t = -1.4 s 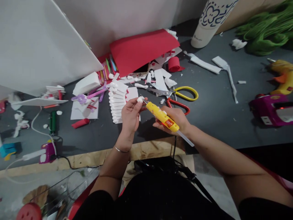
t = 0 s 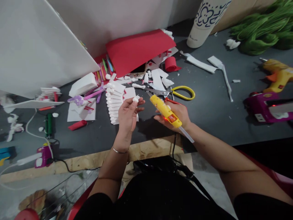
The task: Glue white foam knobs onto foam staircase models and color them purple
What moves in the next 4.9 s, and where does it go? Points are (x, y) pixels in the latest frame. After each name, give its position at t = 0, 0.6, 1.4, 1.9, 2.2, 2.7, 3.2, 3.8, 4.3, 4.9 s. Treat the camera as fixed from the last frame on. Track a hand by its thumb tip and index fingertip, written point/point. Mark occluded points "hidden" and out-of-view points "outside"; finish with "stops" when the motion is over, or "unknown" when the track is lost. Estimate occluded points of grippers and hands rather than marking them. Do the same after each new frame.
yellow hot glue gun: (165, 111) (168, 105) (168, 101) (165, 111) (165, 115) (162, 117) (163, 118) (164, 113) (152, 114) (154, 117)
small white foam knob: (136, 99) (149, 108) (148, 105) (138, 101) (138, 101) (138, 102) (138, 102) (136, 102) (106, 101) (111, 97)
left hand: (138, 101)/(137, 100) (155, 110)/(147, 109) (152, 107)/(148, 103) (139, 102)/(134, 101) (139, 103)/(135, 101) (139, 105)/(136, 101) (139, 104)/(135, 101) (137, 101)/(134, 101) (109, 102)/(104, 101) (115, 99)/(112, 99)
right hand: (151, 117)/(157, 115) (153, 112)/(157, 108) (155, 107)/(155, 103) (159, 122)/(157, 119) (158, 128)/(158, 121) (150, 127)/(154, 119) (149, 129)/(153, 119) (150, 121)/(156, 115) (150, 124)/(152, 115) (139, 98)/(134, 94)

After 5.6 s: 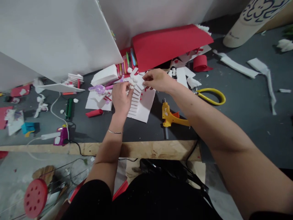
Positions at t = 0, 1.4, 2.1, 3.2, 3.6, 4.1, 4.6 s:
foam staircase model with white knobs: (140, 100) (146, 98) (149, 96) (144, 94) (142, 94) (139, 96) (142, 98)
foam staircase model with purple knobs: (99, 98) (99, 98) (99, 98) (99, 98) (108, 103) (110, 101) (111, 103)
red utility knife: (94, 113) (94, 113) (94, 113) (89, 116) (106, 118) (111, 114) (112, 120)
left hand: (133, 89)/(132, 88) (140, 88)/(138, 88) (143, 86)/(141, 84) (113, 112)/(110, 109) (129, 111)/(126, 104) (128, 101)/(132, 95) (97, 107)/(92, 105)
right hand: (141, 85)/(141, 85) (148, 83)/(147, 79) (152, 81)/(150, 78) (147, 106)/(141, 99) (148, 105)/(142, 99) (147, 106)/(139, 103) (151, 106)/(142, 104)

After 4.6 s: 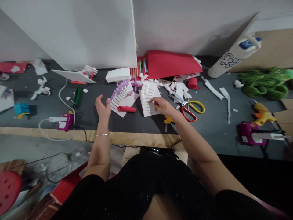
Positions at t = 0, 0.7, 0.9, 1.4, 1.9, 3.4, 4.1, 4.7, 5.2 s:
yellow hot glue gun: (168, 119) (168, 119) (168, 119) (172, 117) (177, 116) (185, 122) (192, 120) (193, 120) (181, 120)
red utility knife: (126, 109) (126, 109) (135, 110) (138, 117) (139, 120) (131, 119) stops
left hand: (109, 99)/(103, 96) (113, 110)/(109, 105) (133, 113)/(132, 105) (136, 119)/(138, 114) (140, 121)/(141, 115) (148, 125)/(150, 126) (148, 125)/(149, 126) (147, 125)/(148, 126) (142, 122)/(143, 117)
right hand: (155, 106)/(148, 103) (162, 108)/(156, 102) (178, 111)/(175, 106) (176, 125)/(175, 116) (178, 123)/(179, 117) (184, 130)/(186, 124) (190, 128)/(193, 122) (192, 128)/(195, 121) (183, 129)/(182, 122)

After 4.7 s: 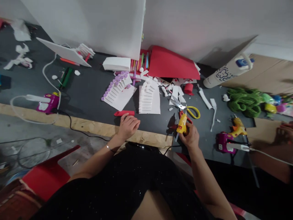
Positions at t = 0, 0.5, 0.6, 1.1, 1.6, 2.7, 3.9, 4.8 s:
yellow hot glue gun: (182, 123) (172, 122) (169, 122) stops
left hand: (138, 121)/(140, 123) (134, 118)/(136, 113) (132, 118)/(134, 114) (138, 113)/(138, 115) (144, 114)/(148, 114) (142, 112)/(146, 112) (143, 113)/(149, 112) (169, 97)/(166, 100)
right hand: (179, 131)/(183, 125) (171, 130)/(172, 124) (169, 129)/(169, 123) (169, 129)/(167, 123) (174, 124)/(174, 120) (166, 84)/(164, 85) (158, 79)/(157, 79) (172, 100)/(169, 102)

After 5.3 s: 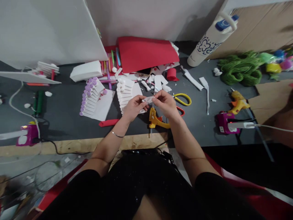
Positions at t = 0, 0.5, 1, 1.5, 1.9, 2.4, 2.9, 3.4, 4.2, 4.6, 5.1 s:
yellow hot glue gun: (155, 119) (155, 119) (155, 119) (156, 119) (174, 116) (177, 120) stops
thin white foam strip: (148, 100) (149, 102) (154, 97) (135, 114) (141, 122) (141, 125) (142, 125) (142, 125) stops
left hand: (150, 102)/(145, 101) (151, 106)/(143, 104) (143, 105)/(142, 104) (138, 115)/(132, 115) (139, 123)/(138, 122) (133, 125)/(134, 124) (131, 126)/(131, 127) (129, 124)/(132, 125) (132, 125)/(130, 127) (132, 124)/(132, 126) (131, 125)/(132, 126)
right hand: (149, 98)/(155, 100) (153, 96)/(159, 99) (164, 89)/(163, 88) (161, 125)/(159, 117) (183, 122)/(180, 116) (147, 127)/(148, 130) (152, 125)/(150, 126) (155, 125)/(153, 126) (155, 127)/(155, 130) (157, 125)/(156, 127) (157, 126)/(155, 128)

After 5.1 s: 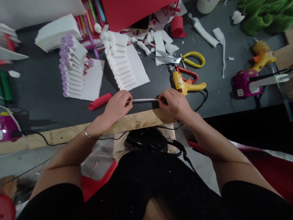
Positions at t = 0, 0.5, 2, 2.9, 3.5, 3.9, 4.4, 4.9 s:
thin white foam strip: (145, 100) (146, 89) (147, 61) (155, 55) (158, 58) (155, 53) (148, 52) (137, 82)
left hand: (129, 102)/(131, 104) (133, 100)/(130, 99) (146, 66)/(144, 81) (147, 72)/(147, 82) (133, 73)/(127, 68) (147, 73)/(140, 82) (146, 73)/(136, 81) (136, 67)/(132, 77)
right hand: (160, 100)/(159, 103) (158, 78)/(162, 80) (146, 47)/(150, 63) (141, 53)/(146, 65) (154, 47)/(149, 64) (136, 63)/(142, 72) (137, 60)/(144, 68) (133, 71)/(140, 78)

